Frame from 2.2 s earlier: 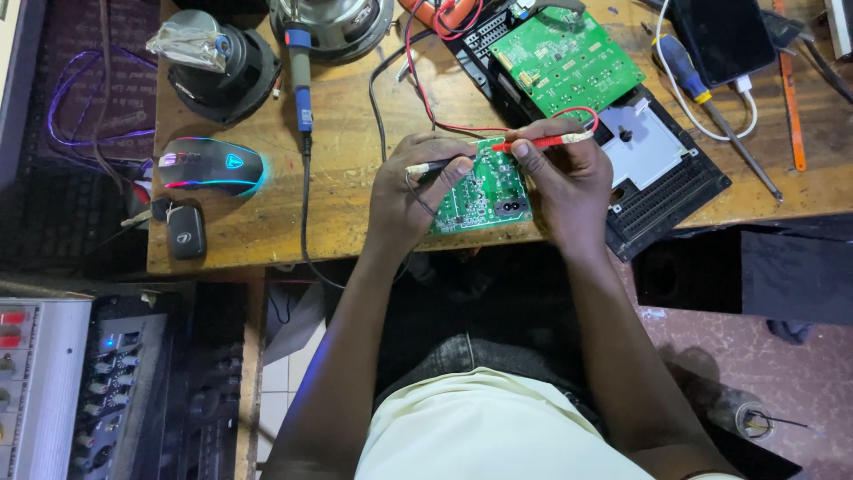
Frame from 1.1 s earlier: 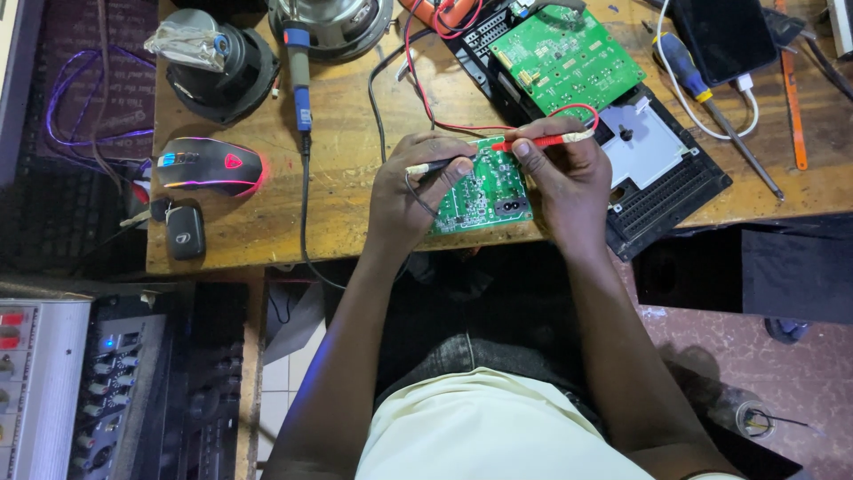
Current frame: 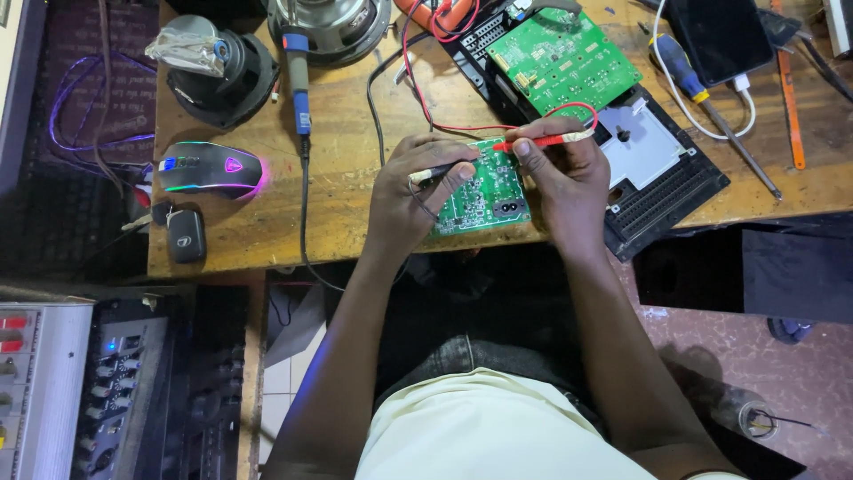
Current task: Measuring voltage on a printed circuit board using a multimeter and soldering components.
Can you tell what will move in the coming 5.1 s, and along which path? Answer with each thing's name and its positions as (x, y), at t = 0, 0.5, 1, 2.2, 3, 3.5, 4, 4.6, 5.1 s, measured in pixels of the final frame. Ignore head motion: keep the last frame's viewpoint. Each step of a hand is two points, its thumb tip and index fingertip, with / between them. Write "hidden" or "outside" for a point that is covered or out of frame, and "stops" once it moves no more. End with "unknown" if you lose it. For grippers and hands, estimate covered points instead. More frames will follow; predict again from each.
red multimeter probe: (544, 141) (543, 142) (543, 143) (544, 142) (545, 142) (544, 141) (544, 142) (550, 158) (557, 138)
left hand: (474, 166)/(474, 155) (471, 164)/(474, 153) (472, 165)/(473, 155) (471, 164)/(474, 153) (471, 155)/(468, 139) (473, 158)/(471, 145) (469, 158)/(468, 146) stops
right hand: (517, 138)/(525, 133) (516, 138)/(524, 134) (516, 139)/(523, 136) (520, 138)/(525, 135) (517, 138)/(524, 134) (517, 138)/(525, 133) (514, 139)/(522, 133) (521, 151)/(529, 157) (544, 133)/(539, 130)

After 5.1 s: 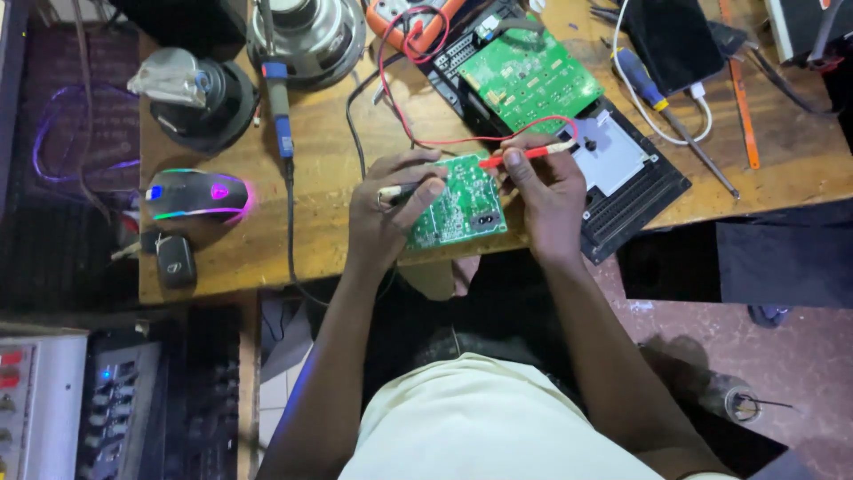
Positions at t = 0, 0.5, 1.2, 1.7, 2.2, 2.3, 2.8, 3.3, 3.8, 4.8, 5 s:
red multimeter probe: (528, 153) (532, 163) (530, 165) (530, 164) (544, 161) (545, 162) (541, 159) (539, 158) (542, 156) (497, 124) (504, 133)
black multimeter probe: (409, 188) (422, 180) (427, 185) (428, 186) (438, 191) (438, 192) (442, 186) (440, 187) (440, 186) (394, 158) (390, 166)
left hand: (444, 181)/(441, 168) (456, 177)/(456, 160) (459, 178)/(461, 166) (460, 178)/(461, 167) (466, 185)/(468, 162) (464, 183)/(471, 161) (464, 184)/(467, 169) (463, 182)/(469, 169) (462, 185)/(468, 172) (409, 156)/(407, 121) (401, 160)/(404, 137)
right hand: (515, 150)/(511, 147) (514, 156)/(517, 151) (513, 155)/(517, 153) (513, 156)/(517, 154) (532, 151)/(531, 150) (532, 151)/(531, 150) (528, 149)/(528, 147) (528, 150)/(528, 145) (530, 151)/(530, 143) (495, 164)/(483, 131) (503, 163)/(497, 139)

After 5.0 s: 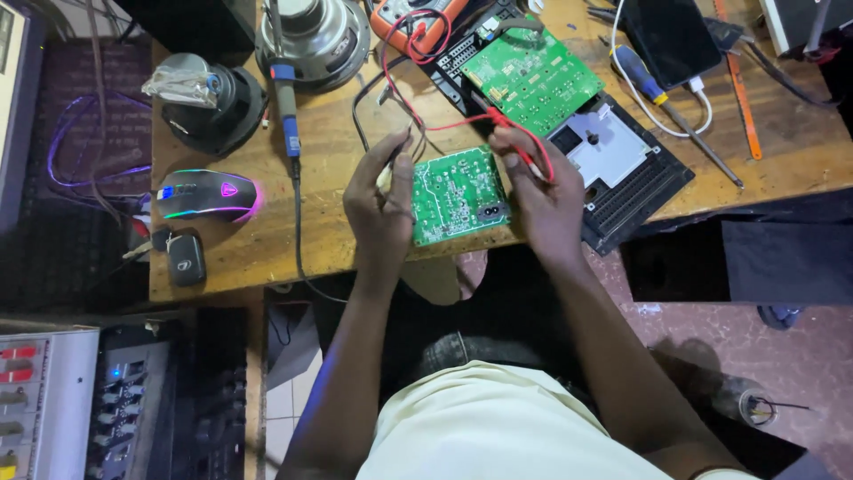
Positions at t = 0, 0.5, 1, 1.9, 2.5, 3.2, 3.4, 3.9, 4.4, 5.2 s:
small green circuit board with black socket: (458, 196) (454, 191) (431, 151) stops
red multimeter probe: (504, 125) (505, 155) (516, 159) (482, 144) (489, 141) (488, 129) (487, 133) (482, 138) (481, 138) (479, 146)
black multimeter probe: (393, 160) (374, 219) (386, 196) (397, 168) (406, 177) (404, 175) (405, 176) (404, 175) (403, 174) (396, 170)
left hand: (404, 153)/(406, 131) (388, 206)/(394, 189) (407, 188)/(411, 170) (415, 160)/(418, 140) (422, 171)/(427, 156) (419, 168)/(426, 160) (422, 169)/(427, 161) (421, 169)/(426, 159) (419, 167)/(426, 159) (411, 162)/(416, 152)
right hand: (504, 155)/(497, 131) (499, 215)/(498, 172) (509, 152)/(498, 139) (465, 147)/(466, 132) (477, 129)/(476, 133) (497, 117)/(488, 119) (493, 121)/(484, 124) (487, 126)/(479, 129) (489, 126)/(479, 130) (484, 133)/(477, 135)

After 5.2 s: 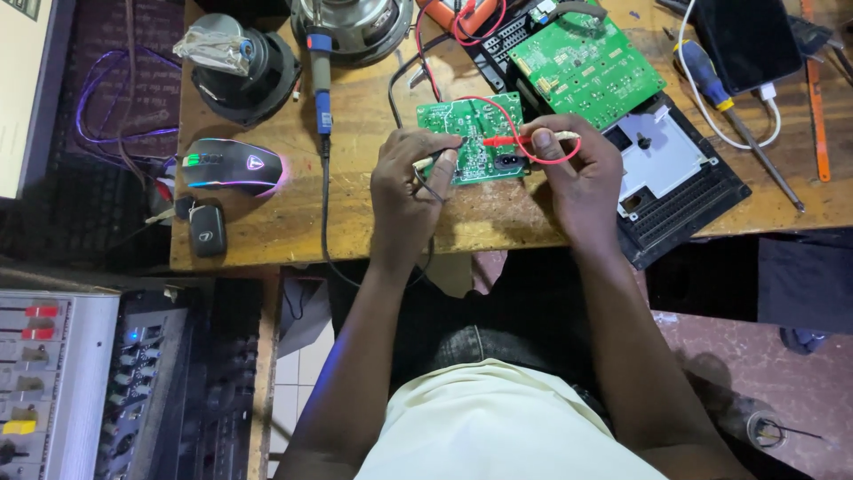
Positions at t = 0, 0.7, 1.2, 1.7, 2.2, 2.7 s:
right hand: (536, 125)/(526, 127) (535, 124)/(526, 125) (551, 116)/(539, 121) stops

